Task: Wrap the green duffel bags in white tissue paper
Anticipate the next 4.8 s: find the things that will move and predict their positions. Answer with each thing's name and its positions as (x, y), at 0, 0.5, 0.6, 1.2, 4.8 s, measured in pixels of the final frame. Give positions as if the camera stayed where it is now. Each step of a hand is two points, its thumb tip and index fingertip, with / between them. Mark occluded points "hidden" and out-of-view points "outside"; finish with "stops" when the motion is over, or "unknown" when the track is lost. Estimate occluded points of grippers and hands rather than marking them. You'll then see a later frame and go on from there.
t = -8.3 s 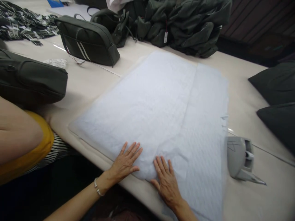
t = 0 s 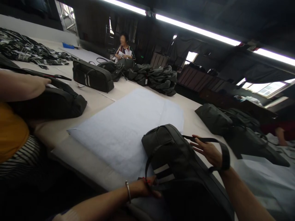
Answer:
green duffel bag with white stripes and red-corded tag: (184, 172) (186, 173) (187, 173) (196, 187) hidden
right hand: (193, 137)/(192, 136) (173, 220)/(167, 195) (155, 218)/(153, 201) (233, 174)/(219, 174) unknown

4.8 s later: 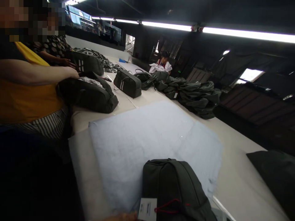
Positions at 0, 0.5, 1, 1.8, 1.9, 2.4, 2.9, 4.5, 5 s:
green duffel bag with white stripes and red-corded tag: hidden (196, 186) (203, 131) (164, 131) stops

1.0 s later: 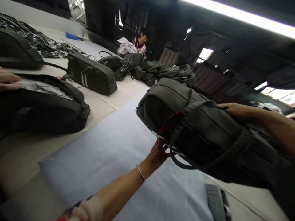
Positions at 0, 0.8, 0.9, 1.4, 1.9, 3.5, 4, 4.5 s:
green duffel bag with white stripes and red-corded tag: (205, 132) (157, 131) (157, 131) (157, 131) (157, 131) (157, 131) (157, 131) (149, 146)
left hand: (161, 137)/(168, 136) (146, 145)/(150, 149) (143, 152)/(144, 153) (70, 179)/(65, 167) outside unknown
right hand: (211, 109)/(209, 116) (170, 113)/(171, 115) (177, 111)/(177, 111) outside outside unknown

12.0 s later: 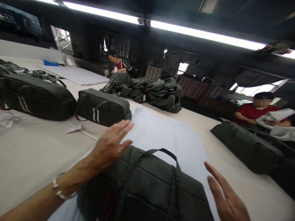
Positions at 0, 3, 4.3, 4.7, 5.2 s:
white tissue paper sheet: (166, 141) (149, 168) (148, 171) (139, 176) (143, 170)
left hand: (129, 140)/(131, 126) (78, 157)/(85, 158) (81, 181)/(88, 167) (88, 199)/(96, 172) outside/(192, 215)

